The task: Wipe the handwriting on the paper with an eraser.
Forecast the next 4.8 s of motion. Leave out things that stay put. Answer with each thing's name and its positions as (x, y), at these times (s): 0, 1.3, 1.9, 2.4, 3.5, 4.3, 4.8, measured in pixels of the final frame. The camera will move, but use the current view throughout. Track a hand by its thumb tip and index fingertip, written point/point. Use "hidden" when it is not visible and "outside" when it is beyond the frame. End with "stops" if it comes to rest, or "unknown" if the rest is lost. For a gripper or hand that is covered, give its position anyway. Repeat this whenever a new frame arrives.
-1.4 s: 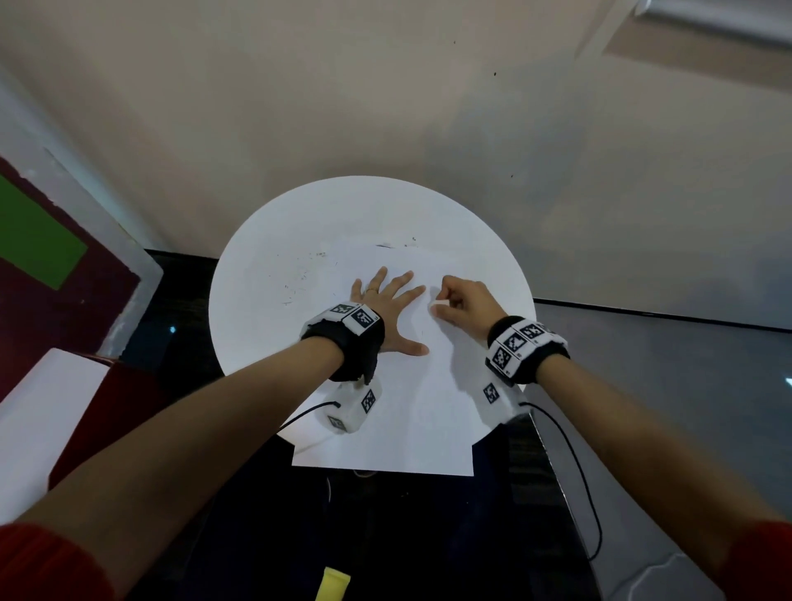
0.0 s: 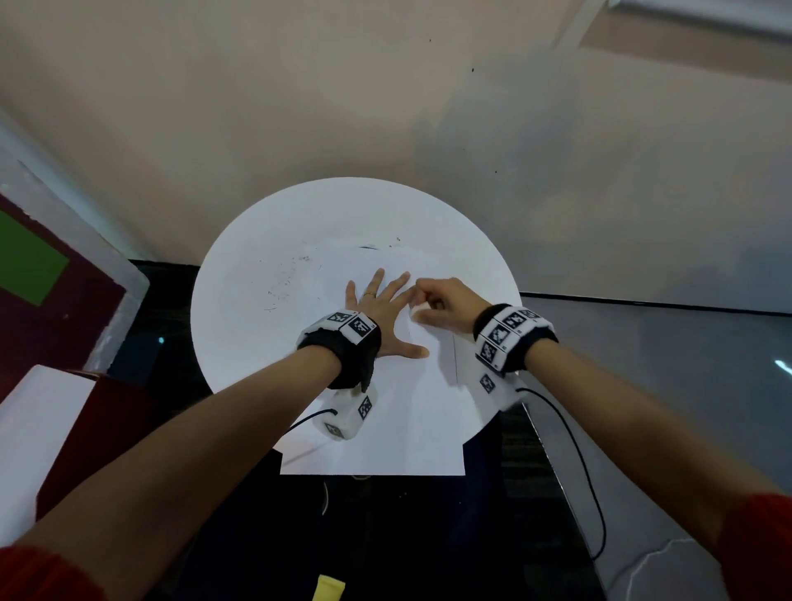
small white eraser: (421, 307) (451, 315) (451, 323) (453, 326) (446, 301) (431, 287) (321, 358)
left hand: (429, 352)/(415, 283) (441, 360)/(443, 298) (445, 368)/(442, 299) (446, 371)/(440, 298) (435, 381)/(443, 341) (321, 341)/(303, 282) (321, 400)/(321, 308)
right hand: (417, 316)/(425, 311) (445, 322)/(458, 319) (445, 329)/(458, 325) (445, 332)/(458, 328) (441, 302)/(445, 307) (424, 290)/(433, 296) (315, 365)/(322, 355)

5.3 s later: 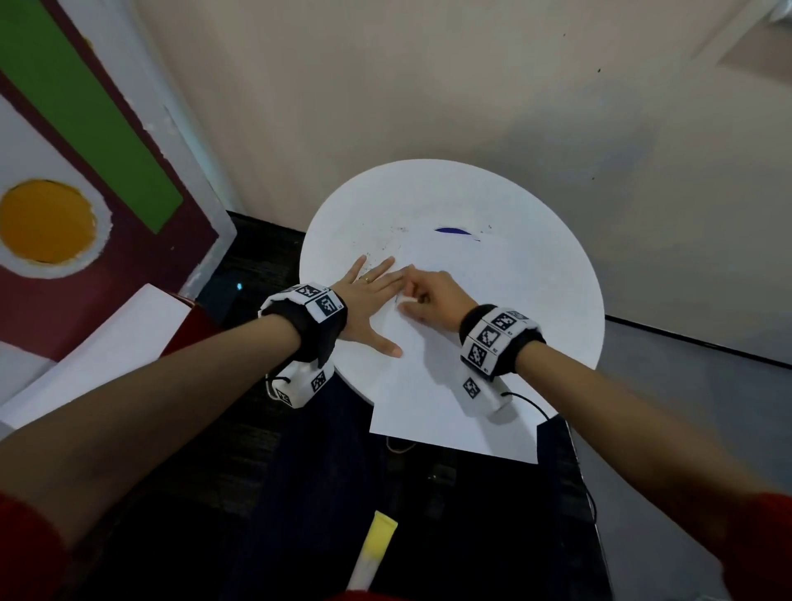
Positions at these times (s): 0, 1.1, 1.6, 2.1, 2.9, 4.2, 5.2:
small white eraser: (407, 300) (419, 328) (414, 330) (410, 335) (430, 314) (438, 332) (454, 328)
left hand: (402, 354)/(411, 274) (402, 362)/(411, 272) (401, 367)/(412, 274) (401, 367)/(412, 273) (422, 366)/(428, 276) (419, 369)/(434, 284) (450, 368)/(448, 285)
right hand: (402, 306)/(409, 302) (413, 330)/(428, 327) (407, 334)/(422, 331) (403, 338)/(419, 334) (423, 320)/(437, 318) (430, 337)/(447, 335) (446, 334)/(463, 331)

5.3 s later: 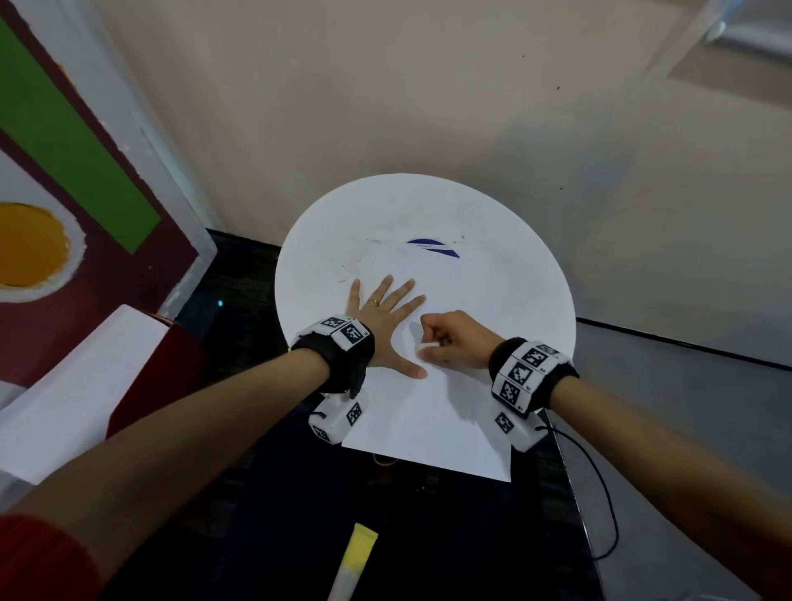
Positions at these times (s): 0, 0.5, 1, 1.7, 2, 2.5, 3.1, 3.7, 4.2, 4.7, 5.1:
small white eraser: (428, 346) (418, 340) (419, 329) (475, 312) (434, 325) (435, 347) (437, 329) (443, 343) (452, 343) (452, 328) (460, 329)
left hand: (425, 375)/(422, 293) (425, 376)/(422, 293) (425, 376)/(421, 293) (372, 329)/(346, 292) (423, 366)/(415, 301) (424, 369)/(418, 300) (435, 382)/(435, 309) (441, 376)/(435, 298) (440, 376)/(438, 299) (448, 372)/(445, 303) (448, 373)/(449, 304)
right hand: (421, 350)/(437, 344) (411, 343)/(422, 339) (413, 336)/(423, 333) (466, 312)/(474, 317) (427, 328)/(439, 325) (427, 352)/(444, 347) (431, 332)/(445, 332) (439, 348)/(456, 344) (446, 347)/(455, 343) (445, 335)/(455, 333) (458, 333)/(469, 331)

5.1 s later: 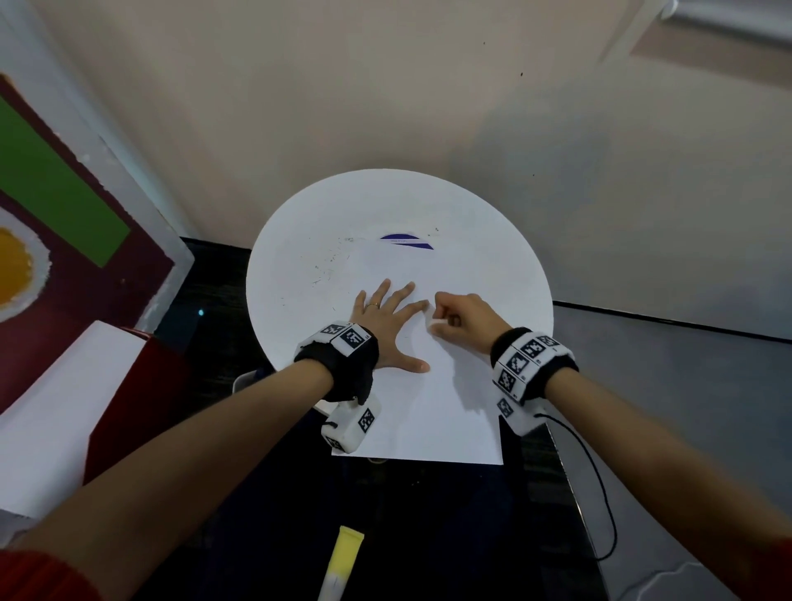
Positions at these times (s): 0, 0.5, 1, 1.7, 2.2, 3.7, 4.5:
small white eraser: (437, 322) (443, 340) (445, 346) (467, 310) (452, 332) (463, 343) (473, 352)
left hand: (428, 367)/(425, 298) (436, 369)/(430, 296) (433, 371)/(430, 297) (395, 333)/(367, 292) (458, 379)/(438, 304) (458, 378)/(445, 304) (470, 378)/(461, 304)
right hand: (435, 327)/(445, 323) (437, 344)/(453, 340) (439, 349)/(454, 346) (459, 310)/(469, 314) (445, 339)/(461, 337) (457, 347)/(474, 343) (466, 355)/(481, 350)

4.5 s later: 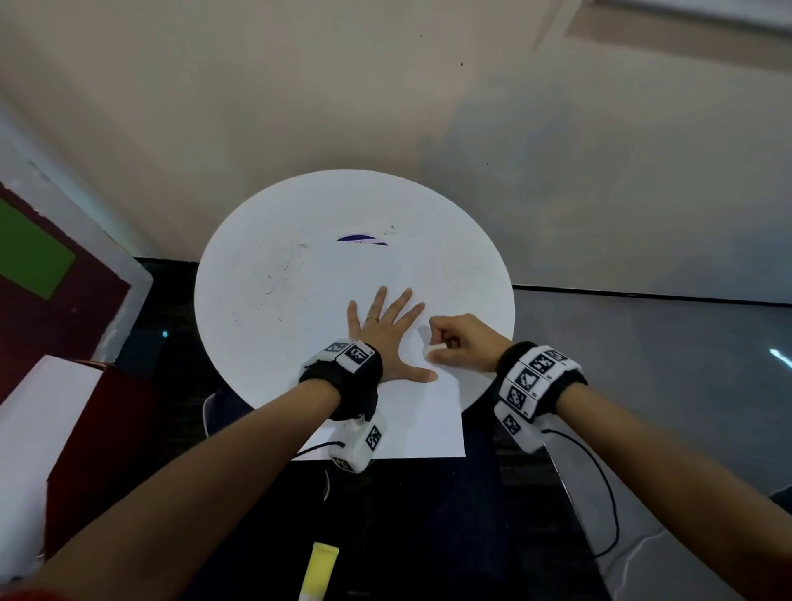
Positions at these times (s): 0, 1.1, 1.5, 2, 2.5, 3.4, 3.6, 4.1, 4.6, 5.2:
small white eraser: (436, 348) (446, 337) (452, 355) (453, 367) (451, 349) (434, 347) (434, 348) (439, 304) (447, 297) (447, 298)
left hand: (435, 375)/(421, 301) (439, 387)/(430, 306) (440, 391)/(431, 306) (440, 391)/(431, 306) (440, 390)/(430, 305) (440, 391)/(428, 305) (439, 391)/(426, 306) (452, 402)/(464, 362) (422, 356)/(411, 316) (320, 345)/(284, 314)
right hand: (429, 352)/(443, 346) (442, 343)/(457, 340) (446, 360)/(460, 355) (446, 370)/(459, 364) (443, 355)/(458, 351) (425, 352)/(438, 346) (426, 353)/(439, 348) (434, 308)/(437, 307) (437, 298)/(446, 306) (442, 299)/(444, 306)

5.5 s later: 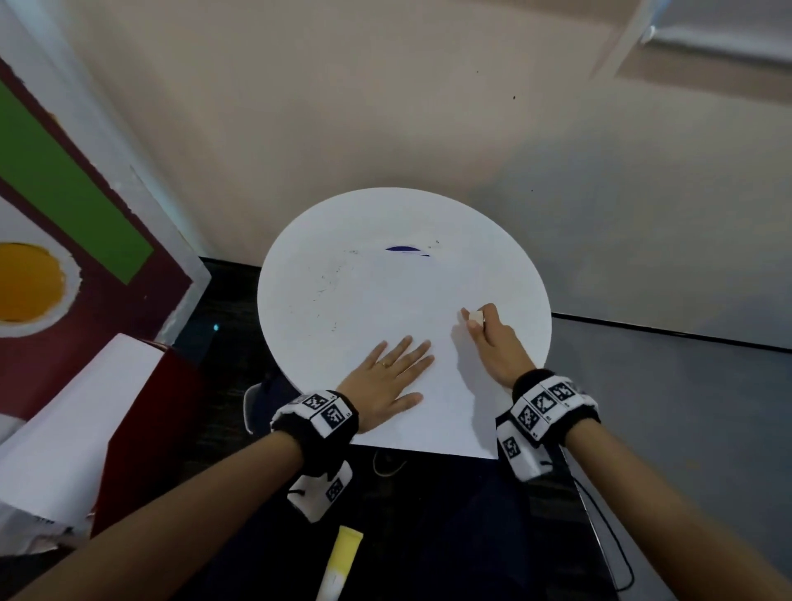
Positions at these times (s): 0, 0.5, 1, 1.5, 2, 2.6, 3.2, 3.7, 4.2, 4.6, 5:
small white eraser: (475, 316) (489, 315) (489, 312) (377, 332) (372, 356) (368, 351) (367, 370) (367, 380) (367, 388) (367, 387) (374, 384)
left hand: (423, 395)/(430, 354) (453, 351)/(435, 311) (363, 335)/(336, 296) (370, 386)/(376, 307) (369, 390)/(373, 306) (368, 400)/(374, 305) (362, 415)/(373, 304) (358, 419)/(372, 305) (351, 411)/(375, 315) stops
right hand: (469, 318)/(476, 326) (480, 310)/(485, 321) (478, 311)/(487, 322) (372, 339)/(375, 333) (366, 360)/(376, 356) (363, 358)/(375, 354) (360, 378)/(374, 372) (359, 387)/(374, 381) (360, 395)/(370, 388) (360, 393)/(374, 386) (366, 389)/(380, 382)

